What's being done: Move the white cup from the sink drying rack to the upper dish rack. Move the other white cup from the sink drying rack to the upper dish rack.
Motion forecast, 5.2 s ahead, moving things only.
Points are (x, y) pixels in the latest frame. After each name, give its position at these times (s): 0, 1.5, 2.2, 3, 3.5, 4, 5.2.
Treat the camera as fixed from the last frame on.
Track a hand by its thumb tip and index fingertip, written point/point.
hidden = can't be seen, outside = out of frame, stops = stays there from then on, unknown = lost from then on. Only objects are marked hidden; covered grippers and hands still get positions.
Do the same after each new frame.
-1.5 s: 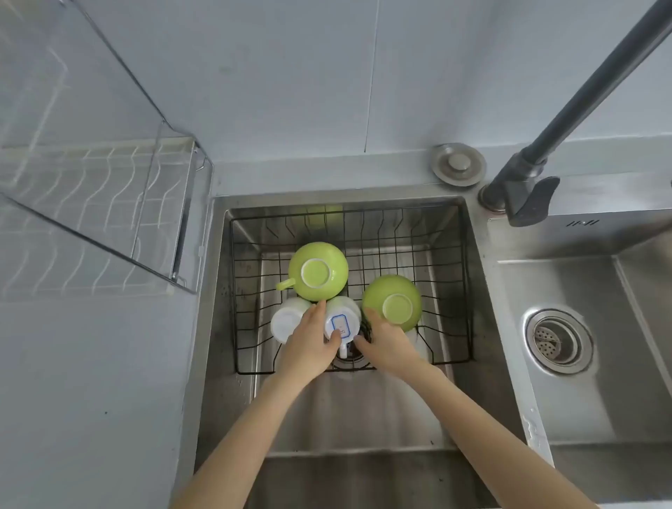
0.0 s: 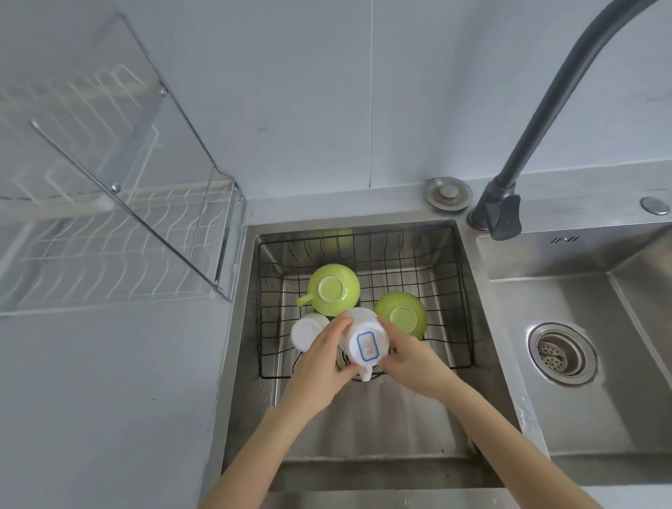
white cup with blue label: (363, 338) (37, 382) outside (52, 136) (62, 145) (70, 148) (70, 148)
left hand: (367, 364)/(352, 314) outside outside (26, 141)/(38, 108) (32, 145)/(54, 112) outside (268, 293)/(263, 263)
right hand: (380, 356)/(366, 317) (62, 396)/(77, 327) outside (34, 145)/(43, 84) (38, 136)/(52, 91) outside (317, 286)/(320, 244)

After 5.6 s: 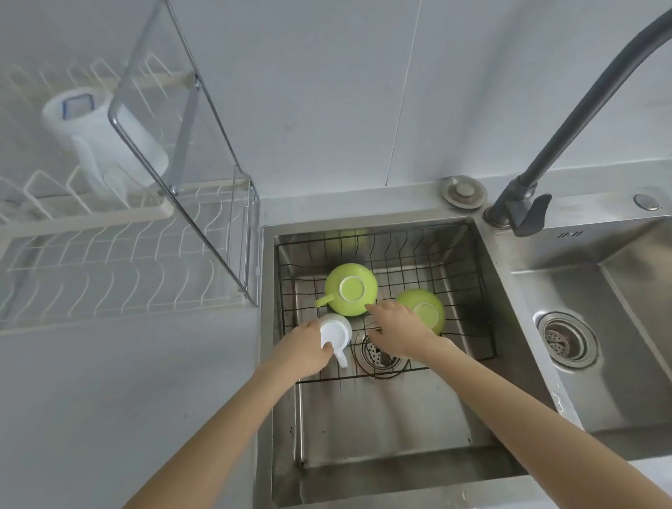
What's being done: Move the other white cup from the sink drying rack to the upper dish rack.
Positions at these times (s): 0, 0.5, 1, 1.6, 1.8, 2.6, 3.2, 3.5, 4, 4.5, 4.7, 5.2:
plain white cup: (334, 333) (332, 334) (337, 335) (342, 315) (342, 314) (261, 315) outside outside outside outside stops
left hand: (328, 340)/(320, 318) (332, 341)/(322, 330) (324, 350)/(323, 320) (336, 342)/(330, 294) (336, 347)/(326, 292) (243, 362)/(201, 295) outside outside outside outside outside outside
right hand: (368, 329)/(365, 302) (340, 334)/(346, 318) (350, 327)/(346, 321) (354, 317)/(350, 307) (359, 332)/(351, 304) (264, 360)/(283, 284) outside outside outside outside/(3, 126) outside/(5, 125) outside/(5, 115)

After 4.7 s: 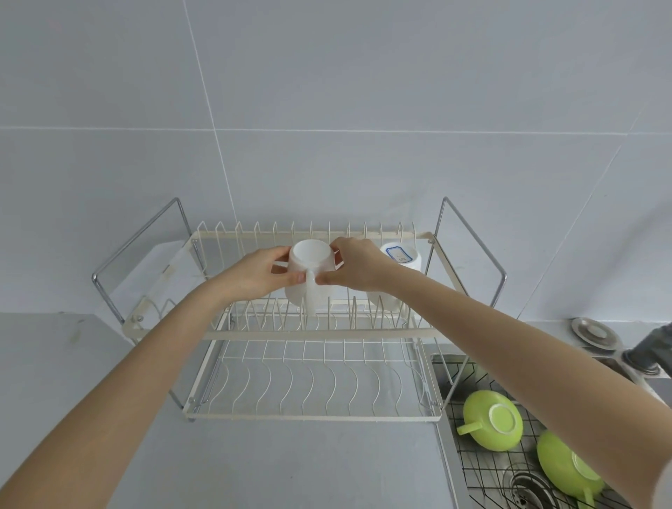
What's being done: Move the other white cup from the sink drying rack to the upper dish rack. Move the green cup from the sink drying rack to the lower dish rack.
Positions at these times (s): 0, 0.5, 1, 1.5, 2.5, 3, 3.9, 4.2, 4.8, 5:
green cup: (569, 465) (569, 465) (569, 465) (569, 465) (569, 465) (570, 459) (560, 461) (573, 456) (580, 480) (548, 490)
left hand: (308, 275)/(308, 251) (304, 274)/(300, 242) (354, 245)/(339, 213) (565, 308)/(531, 258) (624, 414)/(576, 385) (584, 440)/(555, 431) (577, 455)/(544, 440) (591, 453)/(555, 439) (598, 493)/(559, 460) (569, 505)/(522, 470)
right hand: (314, 279)/(328, 258) (319, 277)/(332, 252) (412, 261)/(399, 221) (600, 348)/(576, 282) (666, 424)/(643, 399) (609, 453)/(596, 445) (591, 444)/(589, 436) (607, 439)/(601, 428) (634, 473)/(613, 449) (600, 487)/(581, 455)

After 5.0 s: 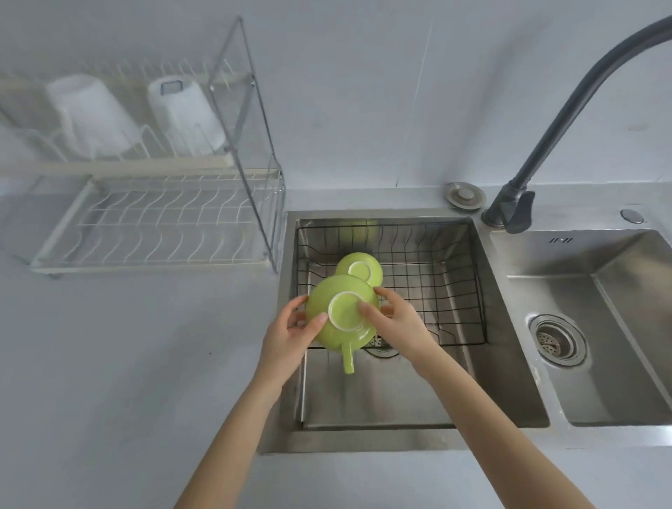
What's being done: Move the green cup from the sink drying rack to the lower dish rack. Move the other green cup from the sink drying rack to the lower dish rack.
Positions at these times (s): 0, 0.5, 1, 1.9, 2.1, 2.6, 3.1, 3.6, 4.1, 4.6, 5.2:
green cup: (342, 313) (254, 316) (211, 274) (225, 220) (227, 220) (228, 218) stops
left hand: (328, 315)/(312, 297) (223, 331)/(216, 293) (181, 289)/(174, 250) (202, 213)/(202, 205) (202, 211)/(205, 204) (203, 210)/(199, 200) (185, 256)/(185, 228) (241, 303)/(241, 266) (339, 303)/(332, 269) (361, 281)/(348, 263) (361, 266)/(345, 251)
right hand: (357, 301)/(371, 285) (250, 299)/(277, 289) (207, 259)/(235, 246) (227, 201)/(245, 204) (226, 200)/(248, 199) (226, 202)/(251, 202) (204, 256)/(230, 224) (283, 314)/(297, 279) (375, 314)/(383, 284) (387, 296)/(395, 283) (369, 281)/(374, 285)

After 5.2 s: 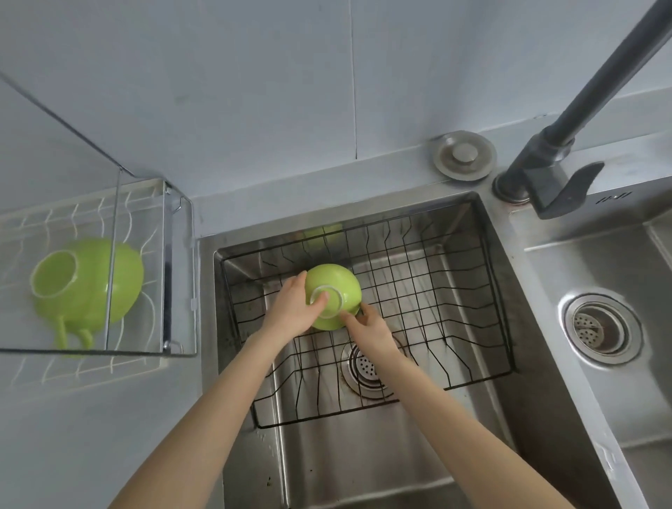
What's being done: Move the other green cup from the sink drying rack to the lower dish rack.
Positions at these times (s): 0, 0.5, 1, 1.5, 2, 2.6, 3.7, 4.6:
green cup: (332, 296) (333, 298) (348, 323) (332, 391) (191, 472) outside outside outside
left hand: (326, 292)/(303, 267) (327, 296)/(307, 273) (336, 327)/(315, 311) (310, 438)/(278, 358) outside/(129, 438) outside outside outside
right hand: (340, 313)/(351, 305) (340, 311)/(353, 303) (369, 319)/(378, 302) (350, 385)/(364, 343) (174, 485)/(224, 406) outside/(10, 433) outside outside

